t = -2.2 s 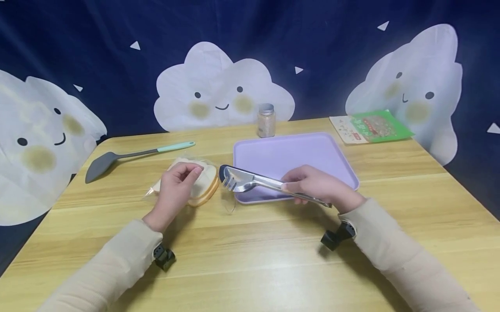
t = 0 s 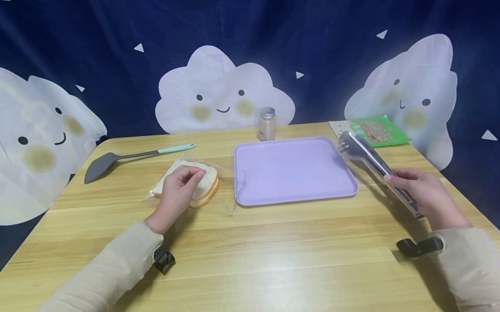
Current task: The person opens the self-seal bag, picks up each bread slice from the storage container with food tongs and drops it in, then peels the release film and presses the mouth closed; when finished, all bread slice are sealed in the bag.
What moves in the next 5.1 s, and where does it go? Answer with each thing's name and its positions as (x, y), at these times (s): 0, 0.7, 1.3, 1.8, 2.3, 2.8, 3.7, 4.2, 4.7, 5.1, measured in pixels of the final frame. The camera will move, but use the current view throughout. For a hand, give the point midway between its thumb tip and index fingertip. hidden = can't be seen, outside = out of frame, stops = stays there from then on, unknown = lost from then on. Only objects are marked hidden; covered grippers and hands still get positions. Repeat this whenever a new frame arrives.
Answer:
left hand: (201, 173) (200, 174) (201, 175) (199, 156) (226, 143) (236, 163) (237, 171) (234, 172) stops
right hand: (384, 175) (383, 177) (375, 177) (386, 159) (326, 144) (271, 155) (242, 173) (240, 174) (239, 172) (238, 167)

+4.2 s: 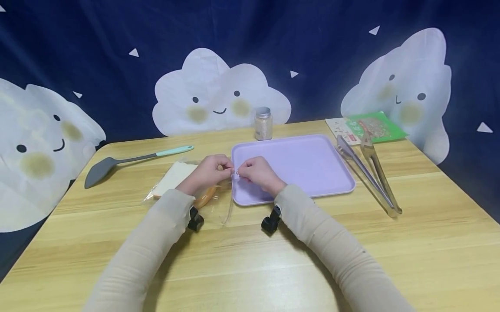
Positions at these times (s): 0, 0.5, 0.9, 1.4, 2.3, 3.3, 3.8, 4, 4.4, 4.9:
left hand: (231, 172) (231, 171) (230, 170) (230, 171) (230, 171) (224, 163) stops
right hand: (238, 175) (237, 172) (235, 168) (236, 172) (238, 174) (245, 183) (251, 189) (252, 192) (256, 199) (260, 210)

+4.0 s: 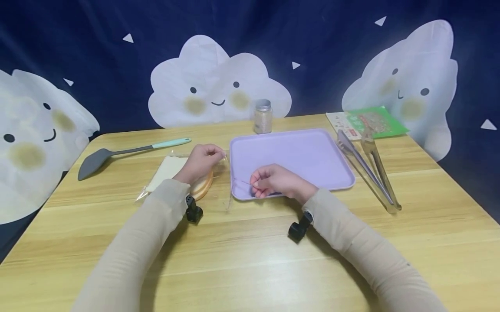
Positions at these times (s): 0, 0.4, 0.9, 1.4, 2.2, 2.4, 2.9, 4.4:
thin release film strip: (232, 183) (233, 185) (237, 193) (243, 207) (255, 214) (259, 213) (265, 214) (292, 210)
left hand: (222, 155) (222, 155) (222, 155) (222, 155) (219, 151) (213, 148) (209, 143) (204, 141)
right hand: (251, 187) (255, 193) (259, 205) (264, 225) (282, 231) (290, 232) (304, 238) (329, 188)

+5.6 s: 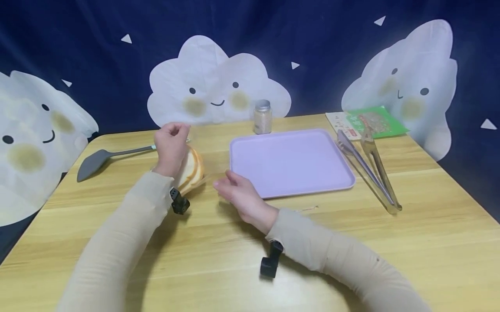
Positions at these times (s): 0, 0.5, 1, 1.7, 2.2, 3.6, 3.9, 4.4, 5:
clear self-seal bag with bread slices: (183, 170) (181, 167) (181, 161) (193, 153) (215, 149) (260, 155) (262, 165) (260, 167) (264, 169)
left hand: (185, 126) (175, 116) (167, 104) (155, 99) (182, 101) (201, 119) (200, 120) (199, 122) (201, 129)
right hand: (219, 177) (210, 164) (213, 153) (231, 125) (247, 109) (294, 105) (300, 106) (302, 114) (309, 117)

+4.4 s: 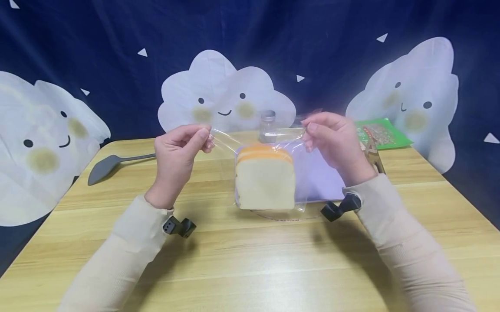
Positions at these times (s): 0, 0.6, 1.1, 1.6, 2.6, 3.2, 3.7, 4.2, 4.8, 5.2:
clear self-seal bag with bread slices: (265, 174) (268, 176) (274, 180) (274, 181) (274, 182) (271, 182) (257, 188) (252, 192) stops
left hand: (208, 130) (210, 136) (212, 143) (212, 145) (215, 155) (217, 151) (235, 145) (242, 144) (239, 143) (236, 143)
right hand: (306, 124) (312, 127) (317, 128) (318, 132) (323, 137) (321, 140) (310, 138) (250, 152) (261, 162) (276, 166)

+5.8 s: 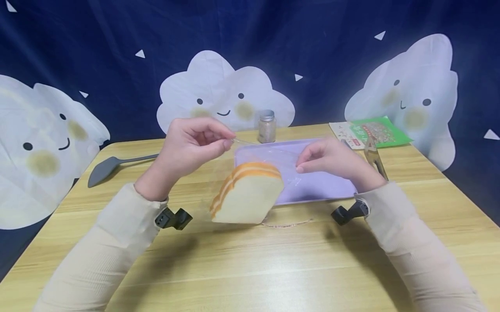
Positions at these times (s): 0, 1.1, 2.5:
clear self-seal bag with bread slices: (248, 190) (236, 160) (201, 179)
left hand: (227, 141) (178, 117) (160, 137)
right hand: (297, 167) (276, 124) (226, 143)

